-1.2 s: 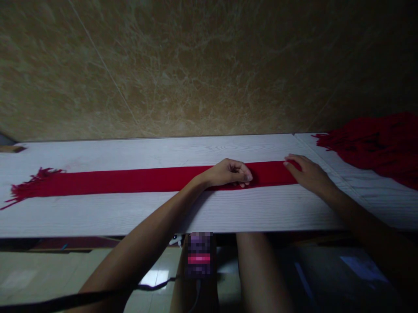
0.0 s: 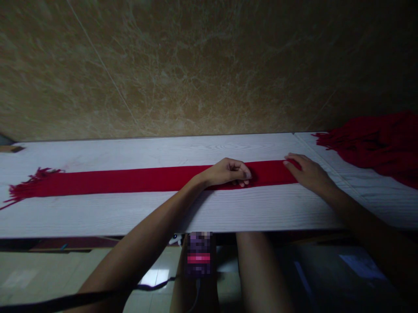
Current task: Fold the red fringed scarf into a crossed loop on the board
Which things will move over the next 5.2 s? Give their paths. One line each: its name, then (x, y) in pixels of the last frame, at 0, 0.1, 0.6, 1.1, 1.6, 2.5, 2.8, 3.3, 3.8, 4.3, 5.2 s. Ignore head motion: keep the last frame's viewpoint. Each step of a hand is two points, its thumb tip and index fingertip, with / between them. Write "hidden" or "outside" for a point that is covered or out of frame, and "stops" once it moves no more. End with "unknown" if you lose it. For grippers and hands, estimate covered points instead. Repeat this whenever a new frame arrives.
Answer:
left hand: (256, 178)/(249, 179) (256, 178)/(249, 179) (255, 180)/(248, 181) (254, 180)/(248, 180) (255, 182)/(248, 182) (255, 179)/(248, 180) (256, 179)/(248, 180) (255, 180)/(249, 180) (253, 182)/(249, 182) (261, 183)/(262, 184) (254, 185)/(245, 161)
right hand: (284, 162)/(281, 160) (284, 163)/(281, 160) (284, 163)/(281, 160) (284, 163)/(281, 160) (284, 163)/(281, 160) (284, 163)/(281, 160) (284, 163)/(282, 160) (284, 162)/(281, 160) (284, 162)/(281, 160) (285, 162)/(281, 160) (257, 172)/(253, 159)

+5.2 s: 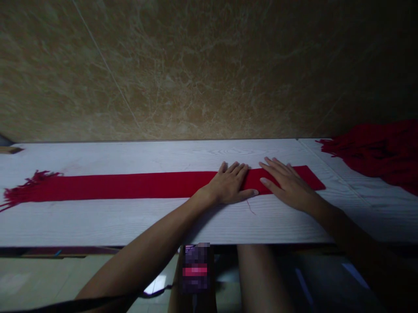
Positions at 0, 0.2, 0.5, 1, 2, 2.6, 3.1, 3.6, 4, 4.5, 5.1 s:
left hand: (260, 193)/(249, 168) (260, 195)/(249, 167) (260, 195)/(249, 168) (260, 195)/(249, 168) (255, 181)/(251, 167) (240, 170)/(242, 171) (242, 169)/(237, 174) (242, 169)/(237, 172) (239, 171)/(237, 171) (238, 170)/(238, 169) (247, 178)/(252, 171)
right hand: (262, 179)/(257, 166) (259, 183)/(254, 169) (260, 183)/(254, 169) (259, 183)/(254, 169) (259, 183)/(255, 168) (265, 173)/(257, 165) (279, 159)/(282, 172) (285, 160)/(303, 174) (284, 161)/(302, 173) (283, 159)/(303, 174) (292, 162)/(296, 171)

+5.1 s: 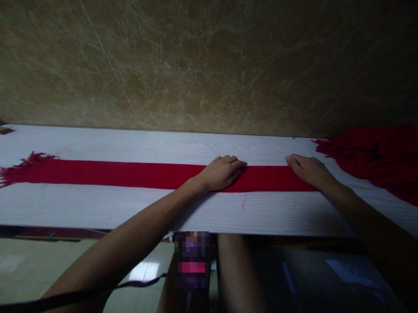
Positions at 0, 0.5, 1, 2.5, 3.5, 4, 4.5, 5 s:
left hand: (239, 172)/(246, 166) (244, 181)/(249, 169) (247, 189)/(255, 176) (248, 183)/(255, 171) (253, 192)/(252, 168) (253, 192)/(253, 170) (253, 182)/(250, 162) (251, 184)/(246, 166)
right hand: (286, 159)/(288, 168) (285, 161)/(285, 167) (278, 171)/(273, 162) stops

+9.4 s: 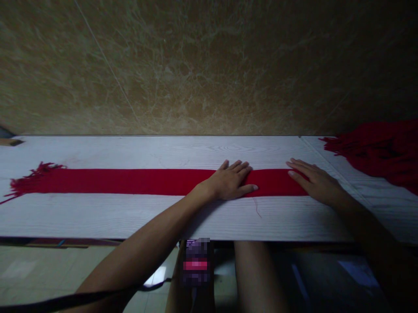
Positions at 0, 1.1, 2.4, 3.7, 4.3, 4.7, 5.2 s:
right hand: (288, 174)/(282, 164) (288, 173)/(282, 165) (289, 173)/(282, 164) (288, 173)/(282, 164) (281, 178)/(274, 164) (279, 179)/(271, 167) (277, 178)/(271, 166)

